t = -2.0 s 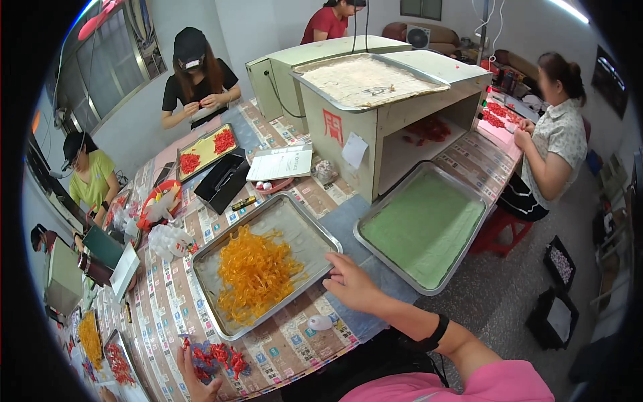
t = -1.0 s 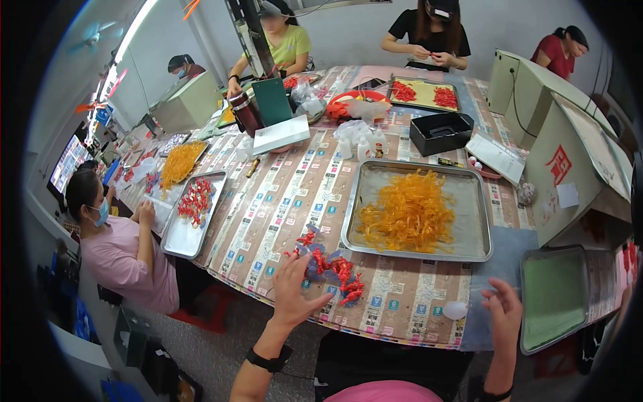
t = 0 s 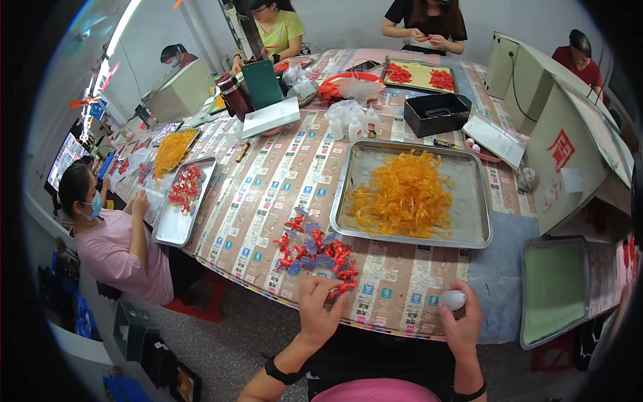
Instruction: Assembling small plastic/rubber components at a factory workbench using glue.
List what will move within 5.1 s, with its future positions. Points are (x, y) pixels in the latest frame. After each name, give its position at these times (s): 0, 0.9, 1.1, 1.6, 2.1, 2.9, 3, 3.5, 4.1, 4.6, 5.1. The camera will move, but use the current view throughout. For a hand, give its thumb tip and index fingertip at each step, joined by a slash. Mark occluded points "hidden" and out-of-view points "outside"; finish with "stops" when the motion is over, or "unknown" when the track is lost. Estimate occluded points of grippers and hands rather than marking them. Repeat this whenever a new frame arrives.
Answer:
white plastic glue bottle: (452, 299) (451, 299) (456, 303) (448, 321) (454, 325) (459, 334) (459, 334) (456, 336) (456, 332) (452, 333) (450, 333)
red figurine on blue base: (342, 289) (385, 316) (392, 317) (403, 305) (402, 302) (396, 303) stops
left hand: (345, 295)/(339, 285) (387, 322)/(384, 306) (394, 322)/(389, 311) (400, 317)/(401, 294) (402, 322)/(397, 295) (401, 323)/(393, 294) (401, 324)/(393, 295) (400, 326)/(398, 302) stops
right hand: (441, 308)/(456, 285) (440, 306)/(455, 282) (442, 308)/(457, 285) (436, 327)/(449, 300) (439, 340)/(456, 310) (438, 349)/(466, 325) (438, 349)/(466, 326) (435, 347)/(457, 331) (439, 342)/(457, 328) (435, 343)/(455, 328) (433, 343)/(454, 327)

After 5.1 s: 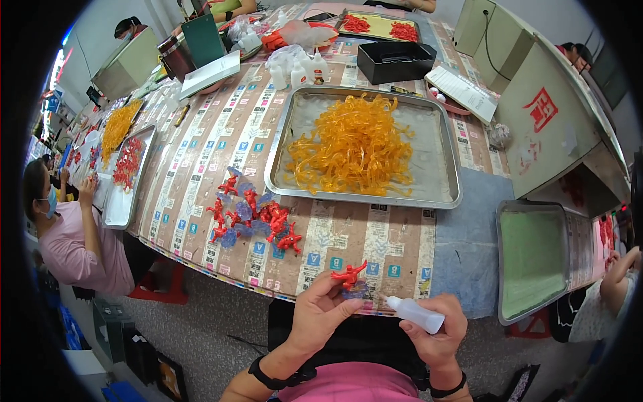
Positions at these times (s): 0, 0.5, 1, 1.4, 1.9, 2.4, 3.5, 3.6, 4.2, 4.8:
white plastic glue bottle: (418, 315) (420, 315) (419, 315) (419, 316) (420, 315) (420, 317) (364, 286) (363, 286) (331, 295) (254, 296)
red figurine on blue base: (351, 279) (351, 279) (351, 279) (353, 280) (352, 280) (352, 280) (328, 260) stops
right hand: (398, 324)/(422, 305) (399, 324)/(423, 304) (399, 324)/(424, 305) (399, 325)/(423, 305) (400, 325)/(424, 306) (401, 325)/(425, 306) (362, 301)/(369, 273) (360, 300)/(367, 271) (336, 317)/(330, 270) (407, 104)/(406, 99)

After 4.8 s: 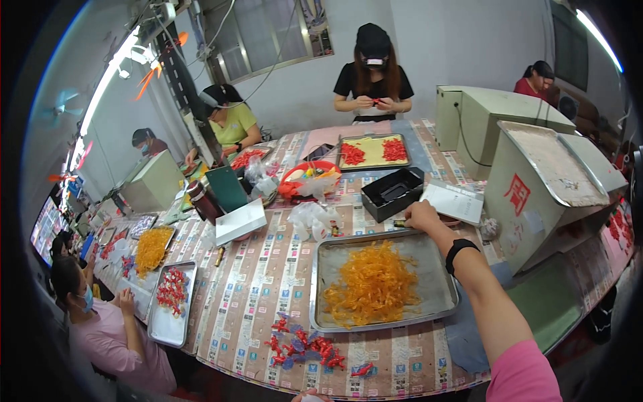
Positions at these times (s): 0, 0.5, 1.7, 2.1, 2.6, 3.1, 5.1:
white plastic glue bottle: (311, 398) outside outside stops
black and yellow utility knife: (403, 223) (412, 226) outside outside stops
left hand: outside/(313, 392) outside/(289, 401) outside stops
right hand: (409, 224)/(407, 219) (416, 236)/(417, 235) outside stops

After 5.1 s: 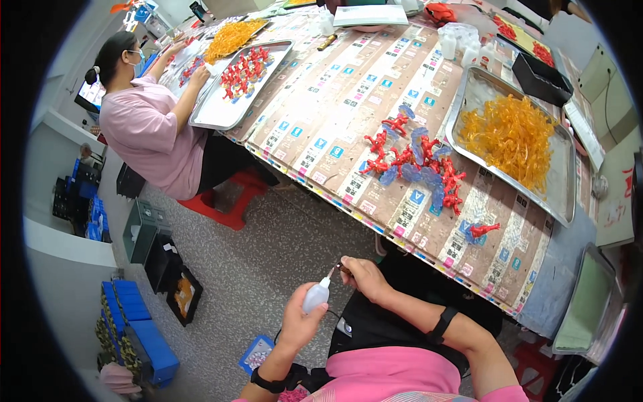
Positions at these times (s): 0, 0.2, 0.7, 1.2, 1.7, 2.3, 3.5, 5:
white plastic glue bottle: (316, 295) (316, 296) (314, 295) (389, 294) (418, 292) (418, 279) (509, 296) (530, 312)
red figurine on blue base: (478, 231) (478, 231) (478, 231) (478, 231) (478, 231) (478, 231) (477, 232) (470, 262)
black and yellow utility knife: (344, 268) (343, 268) (377, 311) (589, 220) (577, 147) (563, 125) stops
left hand: (325, 306)/(319, 288) (325, 306)/(319, 288) (323, 308)/(315, 286) (395, 313)/(396, 283) (420, 316)/(425, 286) (422, 298)/(426, 265) (458, 248)/(465, 220) (469, 285)/(472, 257)
right hand: (345, 258)/(348, 283) (346, 256)/(348, 282) (370, 317)/(368, 308) (580, 225)/(579, 211) (575, 154)/(574, 148) (567, 132)/(563, 122) (511, 300)/(503, 285) (518, 318)/(533, 303)

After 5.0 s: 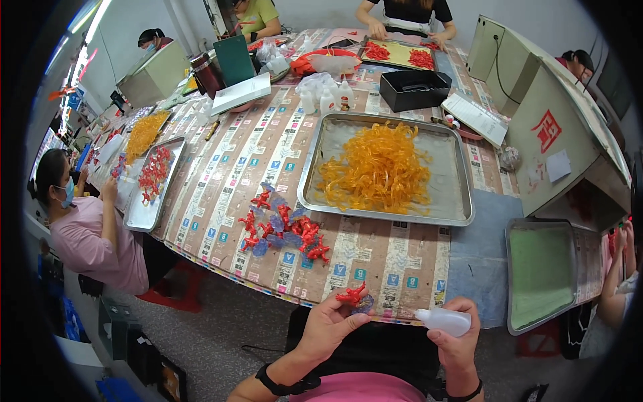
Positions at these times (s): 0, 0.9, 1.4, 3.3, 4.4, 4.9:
white plastic glue bottle: (445, 322) (428, 323) stops
right hand: (427, 332)/(447, 311) (411, 333)/(431, 315) stops

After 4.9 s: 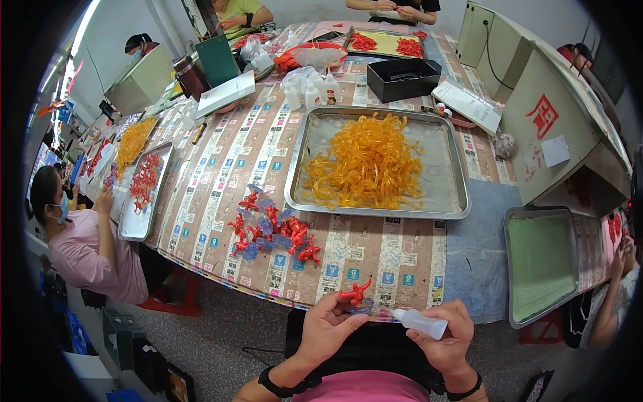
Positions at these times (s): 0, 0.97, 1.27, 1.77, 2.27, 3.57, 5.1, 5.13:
white plastic glue bottle: (422, 324) (421, 323) (422, 323) (420, 323) (422, 324) (417, 322) (435, 330) (435, 330)
red figurine on blue base: (357, 297) (356, 297) (356, 296) (354, 295) (354, 294) (360, 295) (373, 291) (373, 291)
right hand: (405, 334)/(423, 315) (405, 335)/(423, 315) (405, 335)/(424, 315) (405, 335)/(423, 315) (405, 335)/(424, 315) (400, 335)/(419, 313) (413, 339)/(439, 321) (414, 339)/(439, 321)

